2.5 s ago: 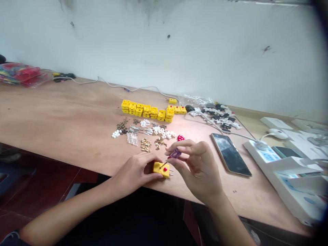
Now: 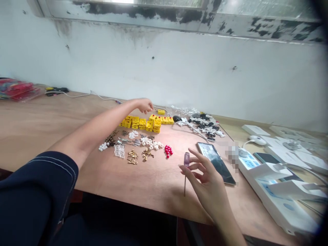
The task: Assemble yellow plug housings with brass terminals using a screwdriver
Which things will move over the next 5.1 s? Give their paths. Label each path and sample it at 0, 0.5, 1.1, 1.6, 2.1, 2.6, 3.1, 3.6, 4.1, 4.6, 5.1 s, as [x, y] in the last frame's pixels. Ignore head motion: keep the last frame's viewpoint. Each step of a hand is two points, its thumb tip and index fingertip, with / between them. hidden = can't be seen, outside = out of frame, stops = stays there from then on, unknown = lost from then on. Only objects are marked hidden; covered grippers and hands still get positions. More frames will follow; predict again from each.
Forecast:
purple-handled screwdriver: [186, 166] [189, 153] [188, 149] [192, 154] stops
brass terminal: hidden hidden hidden hidden hidden hidden hidden [155, 155] [149, 154] [146, 154] [144, 154]
left hand: [151, 112]/[151, 110] [110, 104]/[112, 104] [104, 113]/[107, 111] [106, 114]/[108, 112] [122, 145]/[125, 143] [124, 147]/[128, 149] [122, 145]/[128, 147] [124, 151]/[127, 154] [126, 153]/[130, 157] [138, 158]/[143, 150] [139, 159]/[144, 149]
right hand: [183, 165]/[186, 151] [184, 147]/[182, 145] [172, 136]/[170, 138] [162, 144]/[160, 145] [154, 150]/[152, 149] [157, 152]/[156, 153] [156, 151]/[154, 152] [159, 154]/[158, 156] [153, 153]/[150, 155] [149, 159]/[145, 155] [147, 157]/[143, 154]

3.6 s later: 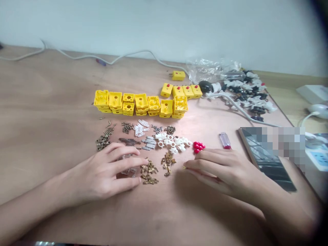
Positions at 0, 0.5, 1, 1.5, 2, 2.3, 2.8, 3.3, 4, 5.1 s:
clear plastic terminal holder: hidden hidden [168, 198] [170, 196] [163, 229] stops
brass terminal: [184, 167] [181, 183] [178, 186] [175, 190] [180, 212] [170, 218] [166, 218] [166, 225] stops
left hand: [132, 176]/[140, 180] [138, 184]/[147, 190] [167, 203]/[179, 199] [169, 203]/[177, 188] [156, 245]/[170, 245] [160, 235]/[166, 238] [160, 235]/[167, 224] [160, 234]/[169, 224] [161, 234]/[168, 223] [162, 237]/[167, 225]
right hand: [193, 168]/[187, 168] [189, 182]/[183, 186] [185, 198]/[180, 200] [182, 196]/[176, 196] [197, 224]/[182, 220] [177, 223]/[169, 225] [178, 222]/[169, 225] [177, 225]/[166, 228] [179, 221]/[165, 228] [178, 225]/[165, 231]

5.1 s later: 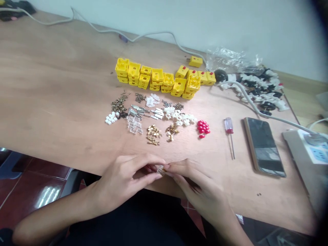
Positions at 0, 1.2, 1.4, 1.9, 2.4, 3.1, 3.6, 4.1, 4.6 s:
clear plastic terminal holder: [160, 169] [160, 172] [160, 172] [159, 171] [159, 172] [159, 176] [157, 179] [155, 176] [154, 173]
brass terminal: [163, 170] [164, 172] [164, 173] [163, 172] [163, 172] [163, 174] [160, 177] [156, 172] [155, 170]
left hand: [159, 176]/[166, 165] [160, 177]/[167, 168] [160, 178]/[167, 168] [160, 177]/[167, 167] [160, 176]/[168, 168] [161, 181]/[168, 169] [162, 188]/[169, 175] [158, 184]/[164, 172] [158, 182]/[163, 170]
right hand: [173, 173]/[163, 170] [175, 173]/[164, 172] [176, 173]/[165, 172] [176, 173]/[165, 175] [175, 172]/[164, 174] [174, 174]/[165, 176] [169, 172]/[166, 175] [165, 156]/[158, 141] [165, 157]/[160, 150]

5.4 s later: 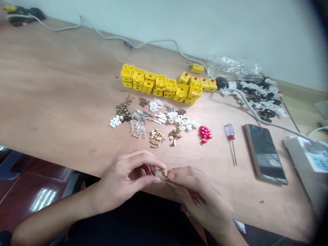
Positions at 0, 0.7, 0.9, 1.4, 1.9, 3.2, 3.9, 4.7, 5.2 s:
clear plastic terminal holder: [159, 174] [158, 176] [158, 176] [158, 177] [159, 178] [156, 180] [157, 179] [155, 166] [154, 166]
brass terminal: [165, 174] [160, 177] [160, 177] [160, 179] [160, 179] [158, 182] [158, 180] [157, 165] [156, 165]
left hand: [160, 180]/[167, 172] [160, 183]/[165, 175] [160, 182]/[166, 174] [159, 182]/[165, 175] [160, 184]/[165, 175] [155, 178]/[166, 178] [156, 181]/[163, 175] [142, 163]/[151, 158] [118, 137]/[125, 131]
right hand: [174, 182]/[167, 180] [173, 183]/[162, 185] [174, 183]/[161, 184] [170, 188]/[160, 187] [172, 191]/[162, 188] [169, 191]/[158, 186] [163, 184]/[161, 174] [161, 170]/[157, 162] [161, 170]/[156, 163]

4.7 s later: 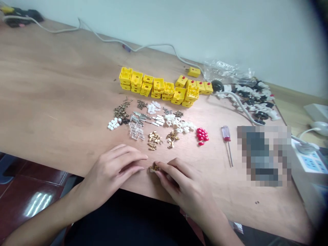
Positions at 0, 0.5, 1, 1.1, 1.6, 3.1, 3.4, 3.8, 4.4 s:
left hand: [140, 166]/[149, 161] [116, 140]/[123, 134] [110, 133]/[117, 127] [109, 133]/[116, 126] [110, 134]/[115, 129] [107, 134]/[112, 132] [116, 149]/[123, 147] [137, 167]/[148, 164] [156, 171]/[162, 165]
right hand: [159, 173]/[155, 164] [159, 173]/[154, 165] [163, 171]/[156, 161] [160, 168]/[152, 158] [131, 128]/[126, 126] [127, 141]/[125, 143] [141, 144]/[134, 149] [156, 157]/[151, 165] [171, 162]/[167, 168]

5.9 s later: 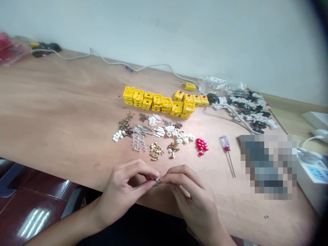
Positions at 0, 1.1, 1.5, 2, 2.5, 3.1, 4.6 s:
small white cap: [157, 180] [168, 178] [168, 173] [168, 167] stops
small dark spring: [159, 180] hidden hidden [168, 170] stops
left hand: [155, 180]/[159, 180] [156, 177]/[158, 176] [151, 170]/[158, 172] [153, 172]/[161, 173] [155, 176]/[165, 176] [154, 176]/[164, 175] [178, 140]/[178, 144]
right hand: [170, 177]/[161, 182] [171, 180]/[167, 179] [173, 171]/[165, 173] [176, 167]/[169, 163] [179, 165]/[172, 159] [182, 165]/[172, 157] [203, 159]/[199, 162]

